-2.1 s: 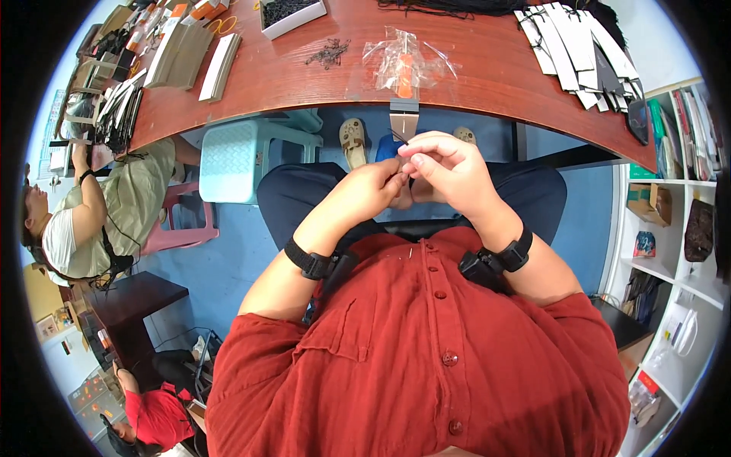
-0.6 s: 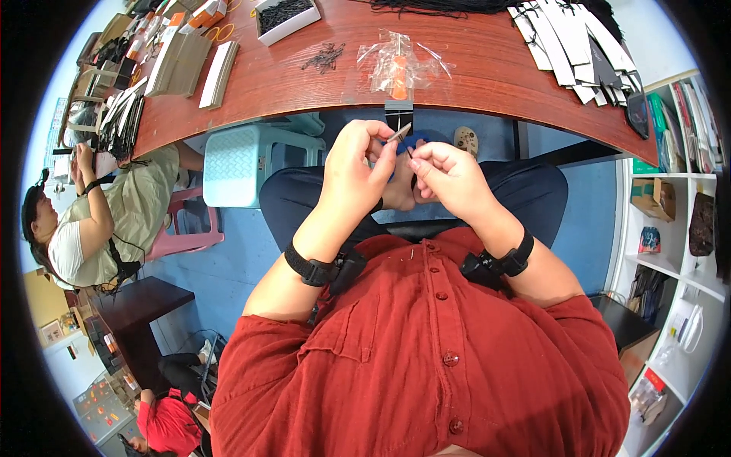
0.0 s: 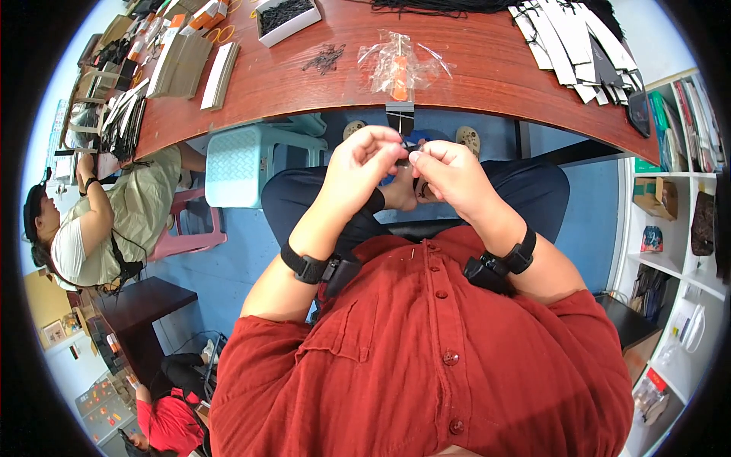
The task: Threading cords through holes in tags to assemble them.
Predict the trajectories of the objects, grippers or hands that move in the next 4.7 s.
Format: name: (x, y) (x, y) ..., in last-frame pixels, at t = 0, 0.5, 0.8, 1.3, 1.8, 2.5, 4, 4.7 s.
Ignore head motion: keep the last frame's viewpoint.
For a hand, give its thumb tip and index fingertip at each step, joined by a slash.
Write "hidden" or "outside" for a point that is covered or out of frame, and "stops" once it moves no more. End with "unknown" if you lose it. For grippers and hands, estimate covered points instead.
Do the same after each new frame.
beige paper tag with dark backing: (402, 158) (381, 136) (385, 163) (403, 185) (420, 205) hidden hidden hidden
beige paper tag: hidden hidden hidden hidden hidden hidden (213, 64) (403, 149)
thin black cord: (411, 147) (413, 160) (410, 166) (406, 177) (402, 186) hidden hidden hidden
left hand: (400, 153)/(402, 146) (396, 159)/(397, 164) (408, 189)/(423, 186) (421, 200)/(418, 192) (399, 176)/(406, 182) (362, 127)/(373, 114) (212, 82)/(198, 72) (400, 157)/(398, 156)
right hand: (412, 156)/(415, 173) (411, 170)/(421, 185) (414, 190)/(415, 196) (415, 200)/(408, 186) (412, 169)/(414, 198) (545, 76)/(553, 67) (453, 89)/(456, 86) (461, 34)/(464, 20)

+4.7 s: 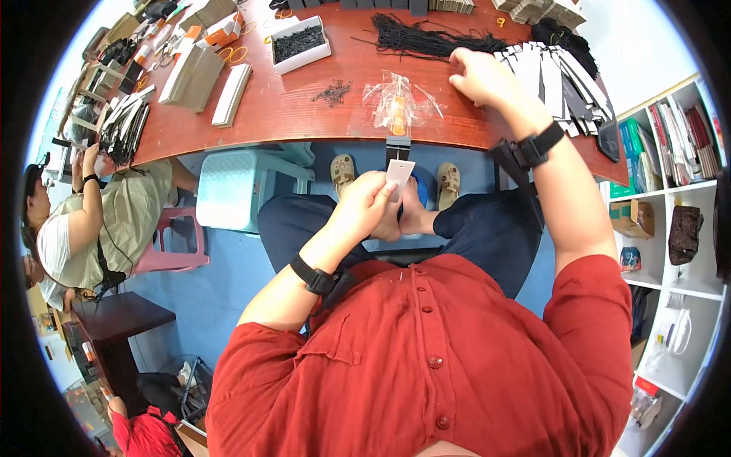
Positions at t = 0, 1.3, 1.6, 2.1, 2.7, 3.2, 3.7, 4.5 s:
beige paper tag: (396, 179) (395, 179) (397, 174) (400, 165) stops
thin black cord: hidden (452, 66) (449, 96) (470, 159) (439, 232) (475, 250) hidden hidden
left hand: (393, 186)/(391, 186) (391, 186)/(390, 186) (392, 179)/(389, 180) (433, 210)/(434, 193) (428, 237)/(437, 205) (377, 257)/(381, 253) (365, 228)/(370, 229) (355, 206)/(355, 201)
right hand: (454, 77)/(456, 64) (460, 70)/(462, 72) (450, 111)/(454, 111) (453, 208)/(457, 205) (448, 231)/(449, 228) (490, 257)/(490, 255) (550, 217)/(549, 227) (537, 171)/(526, 180)

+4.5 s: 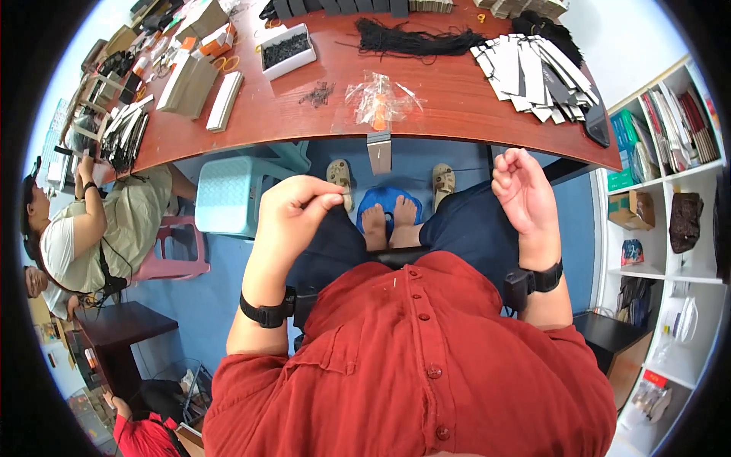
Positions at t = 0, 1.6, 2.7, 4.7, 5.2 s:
left hand: (337, 195)/(338, 190) (387, 195)/(386, 188) (382, 182)/(388, 168) (286, 97)/(283, 89) (300, 93)/(296, 93)
right hand: (519, 151)/(508, 161) (396, 190)/(385, 193) (399, 183)/(396, 194) (404, 193)/(406, 193) (406, 193)/(408, 193)

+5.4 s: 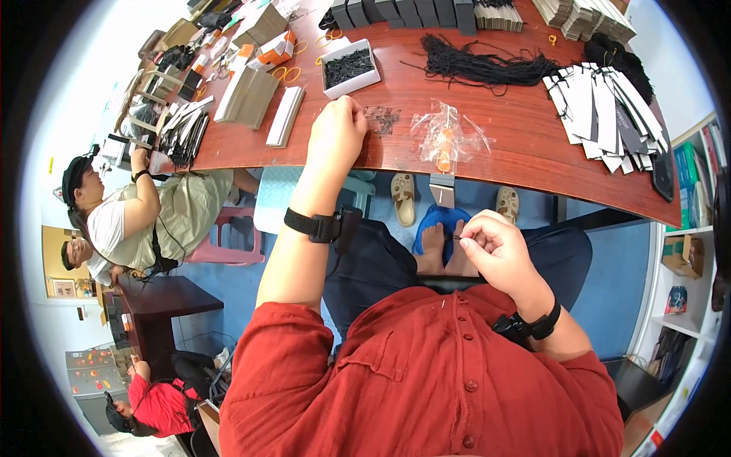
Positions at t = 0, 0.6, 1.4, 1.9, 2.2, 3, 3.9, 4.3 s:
thin black cord: (457, 238) (459, 227) (461, 211) (457, 214) (452, 239) (449, 225) (447, 246) (446, 255)
small black safety pin: (364, 118) (381, 139) (451, 211) (453, 215) (453, 221) hidden hidden hidden
left hand: (360, 114)/(357, 116) (379, 145)/(376, 134) (447, 217)/(439, 215) (446, 224)/(448, 211) (445, 224)/(446, 215) (445, 217)/(445, 214) (453, 244)/(448, 237) (443, 253)/(441, 250)
right hand: (465, 241)/(468, 242) (468, 228)/(471, 228) (461, 217)/(466, 221) (460, 218)/(460, 214) (455, 227)/(456, 225) (448, 228)/(449, 231) (465, 232)/(468, 240) (455, 247)/(455, 244)

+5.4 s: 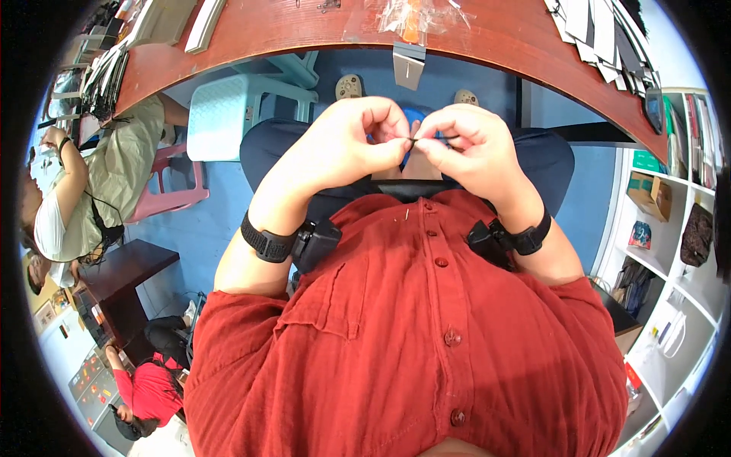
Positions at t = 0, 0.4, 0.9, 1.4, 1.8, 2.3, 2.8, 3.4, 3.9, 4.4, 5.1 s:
thin black cord: (416, 139) (414, 147) (437, 138) (431, 123) (425, 132) (426, 125) (433, 125) (427, 133) (413, 116) (427, 140) (424, 137)
left hand: (403, 148)/(399, 143) (409, 146)/(408, 149) (412, 141)/(404, 135) (419, 130)/(415, 126) (410, 129)/(411, 116) (400, 126)/(399, 118) (409, 133)/(415, 90) (412, 124)/(409, 116) (403, 103)/(401, 100) (410, 117)/(408, 107) (409, 117)/(400, 109)
right hand: (423, 142)/(423, 137) (429, 152)/(433, 147) (427, 146)/(427, 134) (437, 130)/(444, 124) (429, 134)/(436, 127) (433, 132)/(436, 121) (435, 136)/(433, 128) (426, 131)/(421, 132) (426, 128)/(421, 119) (430, 114)/(431, 116) (424, 112)/(424, 112)

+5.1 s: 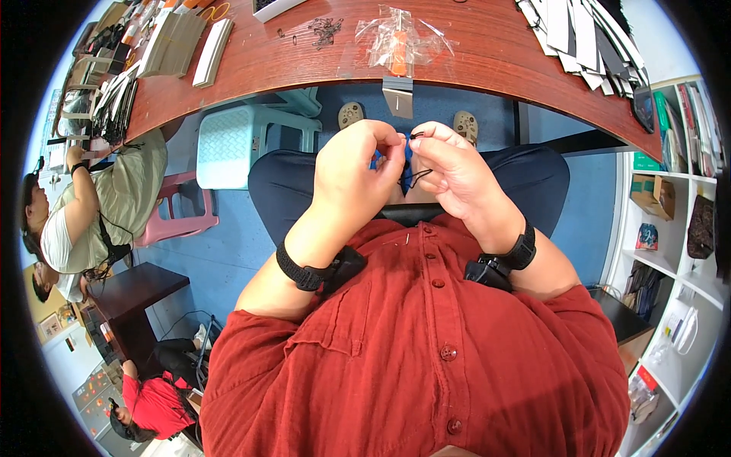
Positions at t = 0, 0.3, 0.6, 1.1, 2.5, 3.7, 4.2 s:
beige paper tag: (399, 104) (399, 104) (399, 104) (399, 104) (399, 104) (396, 107) (401, 124)
thin black cord: (417, 163) (416, 160) (415, 160) (413, 164) (398, 116) (403, 123) (409, 135)
left hand: (401, 145)/(392, 139) (401, 142)/(392, 136) (402, 146)/(396, 127) (405, 156)/(405, 120) (396, 169)/(397, 161) (388, 146)/(385, 93) (388, 128)/(390, 118)
right hand: (416, 139)/(415, 139) (419, 137)/(418, 137) (418, 141)/(418, 141) (415, 145)/(416, 143) (409, 138)/(395, 129) (412, 142)/(414, 103) (415, 139)/(412, 142)

